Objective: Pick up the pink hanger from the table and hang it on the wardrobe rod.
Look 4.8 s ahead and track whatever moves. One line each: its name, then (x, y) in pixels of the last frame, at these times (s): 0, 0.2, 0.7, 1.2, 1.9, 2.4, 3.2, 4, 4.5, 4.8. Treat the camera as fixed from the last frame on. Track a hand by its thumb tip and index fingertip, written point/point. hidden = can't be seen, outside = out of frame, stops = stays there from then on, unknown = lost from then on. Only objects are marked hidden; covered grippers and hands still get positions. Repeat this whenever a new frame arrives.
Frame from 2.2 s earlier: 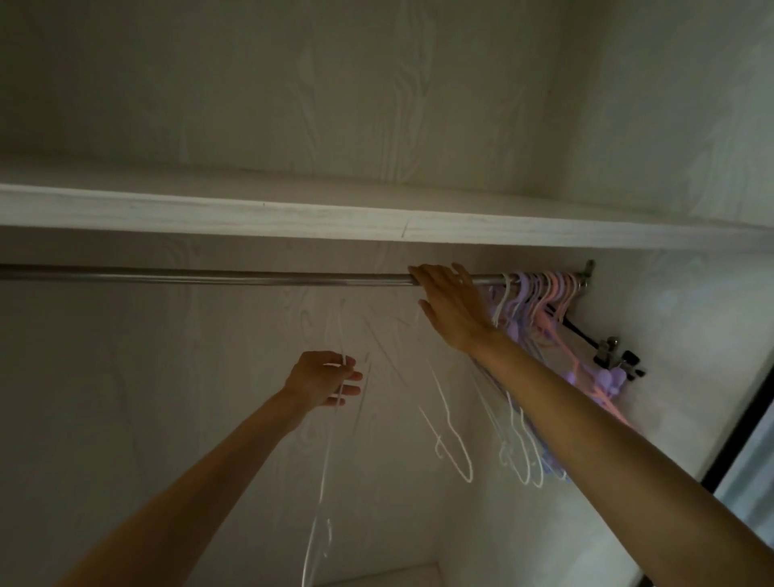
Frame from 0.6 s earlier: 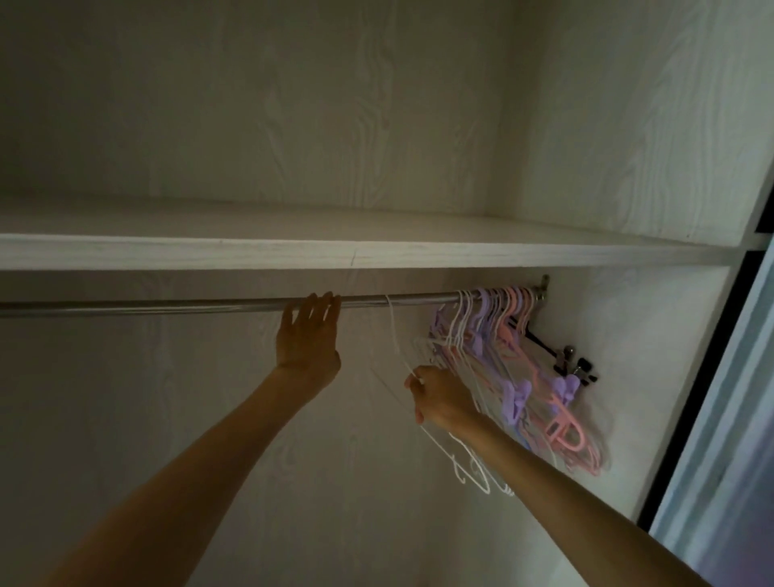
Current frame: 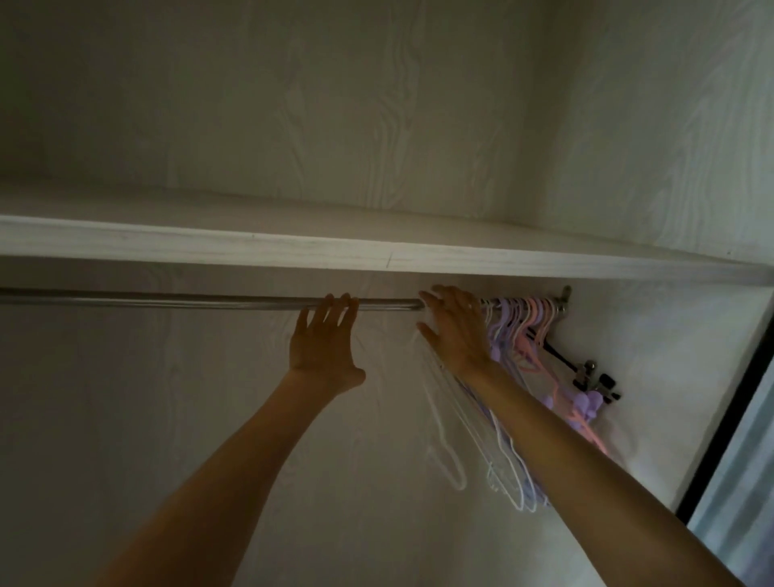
white wire hanger: (438, 405) (466, 405) (477, 421) (485, 417) hidden hidden hidden hidden hidden hidden
left hand: (366, 364)/(353, 289) (364, 366)/(350, 290) (356, 366)/(348, 289) (501, 549)/(507, 527) outside outside outside outside outside outside
right hand: (423, 322)/(425, 291) (460, 329)/(451, 300) (467, 340)/(461, 306) outside/(608, 586) outside outside outside outside outside outside

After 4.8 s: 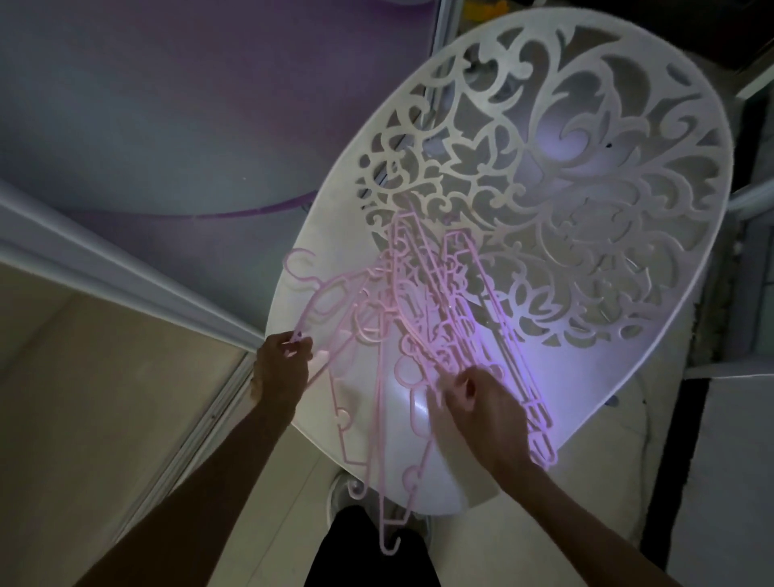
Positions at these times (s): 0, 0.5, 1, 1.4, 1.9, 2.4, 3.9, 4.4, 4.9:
pink plastic hanger: (403, 414) (404, 435) (439, 468) (498, 495) (626, 479) (584, 487) (659, 337) outside hidden
pink plastic hanger: (334, 310) (341, 323) (342, 337) (345, 338) (338, 306) (307, 296) (231, 51) hidden hidden
left hand: (309, 337)/(302, 338) (337, 394)/(289, 346) (324, 410)/(297, 388) (322, 400)/(293, 380) (309, 356)/(257, 346) (269, 348)/(221, 310) (150, 282)/(33, 221) unknown
right hand: (442, 385)/(455, 381) (443, 417)/(447, 422) (479, 442)/(471, 436) (482, 410)/(503, 399) (590, 429)/(602, 401) (537, 337)/(535, 329) (649, 199)/(601, 214) (439, 493)/(456, 520) unknown

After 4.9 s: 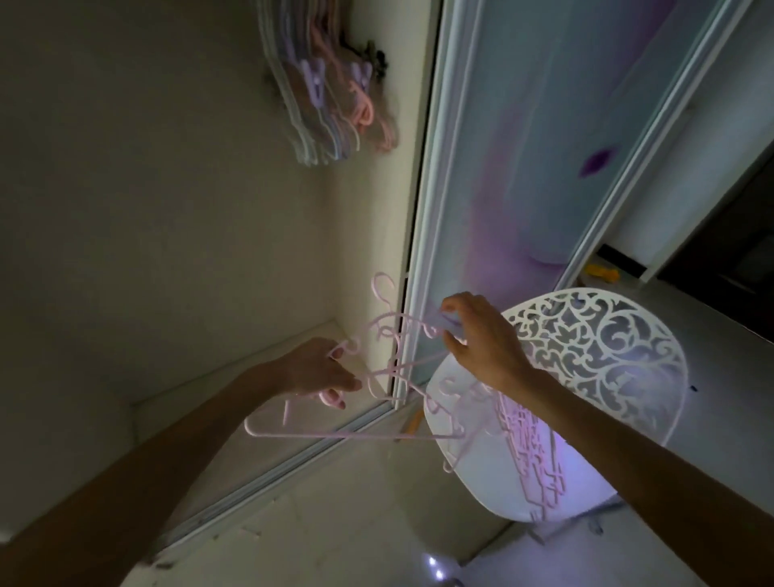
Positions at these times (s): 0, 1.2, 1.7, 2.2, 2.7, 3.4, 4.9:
pink plastic hanger: (360, 408) (255, 124) (224, 47) (214, 72) (276, 86) (266, 62) (266, 62)
pink plastic hanger: (389, 340) (77, 140) (111, 65) (99, 66) (127, 80) (183, 142) (261, 66)
left hand: (356, 391)/(353, 372) (62, 134)/(80, 136) (106, 51)/(133, 64) (100, 53)/(119, 74) (136, 95)/(140, 85) (209, 173)/(197, 176) (102, 15)/outside
right hand: (442, 331)/(443, 311) (281, 104)/(271, 115) (228, 24)/(237, 21) outside (248, 6)/outside (190, 117)/(189, 122) (242, 5)/outside

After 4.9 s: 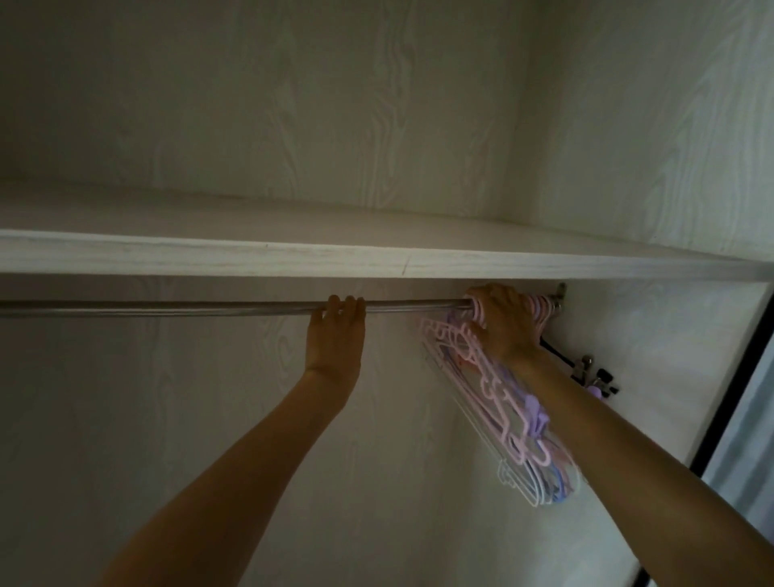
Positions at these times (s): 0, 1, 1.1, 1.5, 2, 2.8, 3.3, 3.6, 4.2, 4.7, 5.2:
left hand: (349, 339)/(358, 286) outside outside outside outside outside outside outside outside outside outside
right hand: (469, 324)/(469, 297) outside outside outside outside outside outside outside outside outside outside

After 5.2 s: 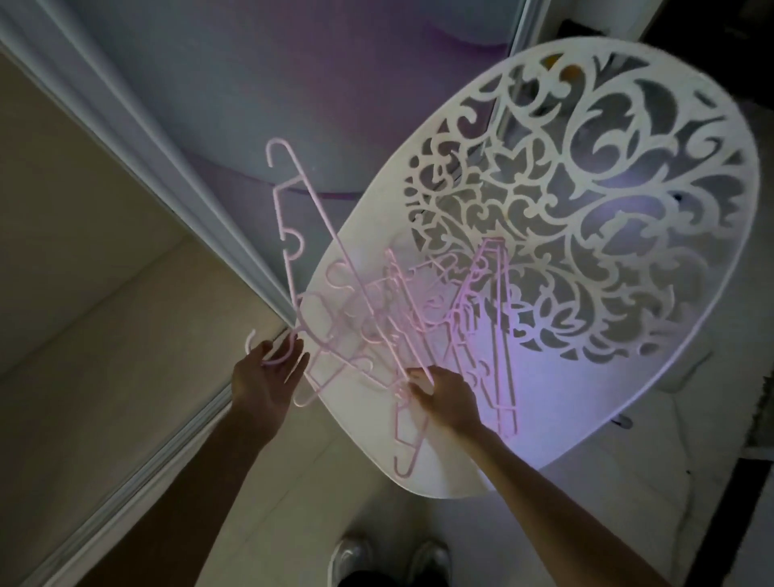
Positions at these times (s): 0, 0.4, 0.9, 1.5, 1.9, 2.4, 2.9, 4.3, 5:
pink plastic hanger: (415, 329) (419, 334) (452, 336) (489, 367) (491, 421) hidden hidden hidden hidden
pink plastic hanger: (333, 297) (296, 324) (298, 336) (361, 353) (12, 577) hidden hidden hidden hidden
left hand: (273, 345)/(274, 347) (286, 384)/(299, 381) (318, 396)/(323, 393) (297, 370)/(317, 367) outside unknown
right hand: (406, 380)/(409, 369) (431, 380)/(431, 377) (452, 371)/(445, 363) (486, 384)/(475, 389) (479, 476)/(477, 529) unknown

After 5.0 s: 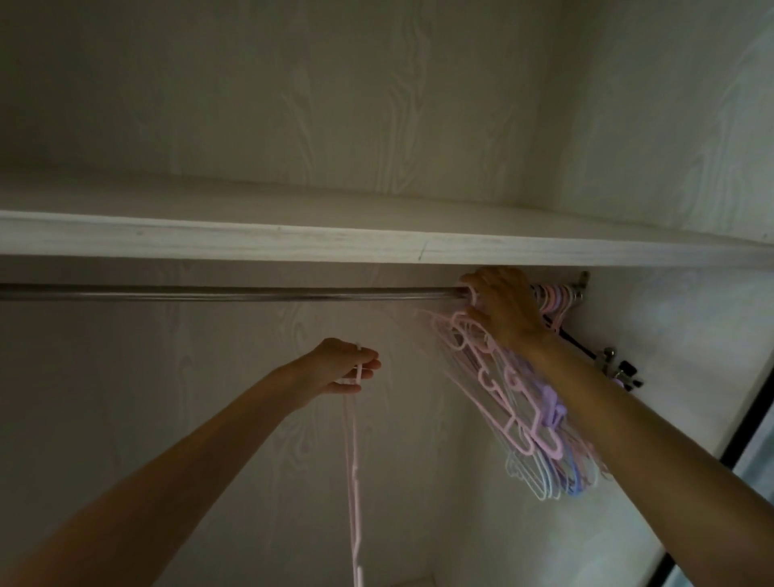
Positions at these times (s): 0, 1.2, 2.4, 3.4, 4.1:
pink plastic hanger: (486, 373) (507, 380) hidden hidden hidden
pink plastic hanger: (353, 472) (456, 373) (484, 376) hidden hidden
left hand: (374, 356)/(376, 359) (374, 299)/(374, 274) (350, 316)/(360, 272) outside outside
right hand: (469, 309)/(467, 281) (449, 344)/(443, 360) (481, 324)/(487, 284) outside outside

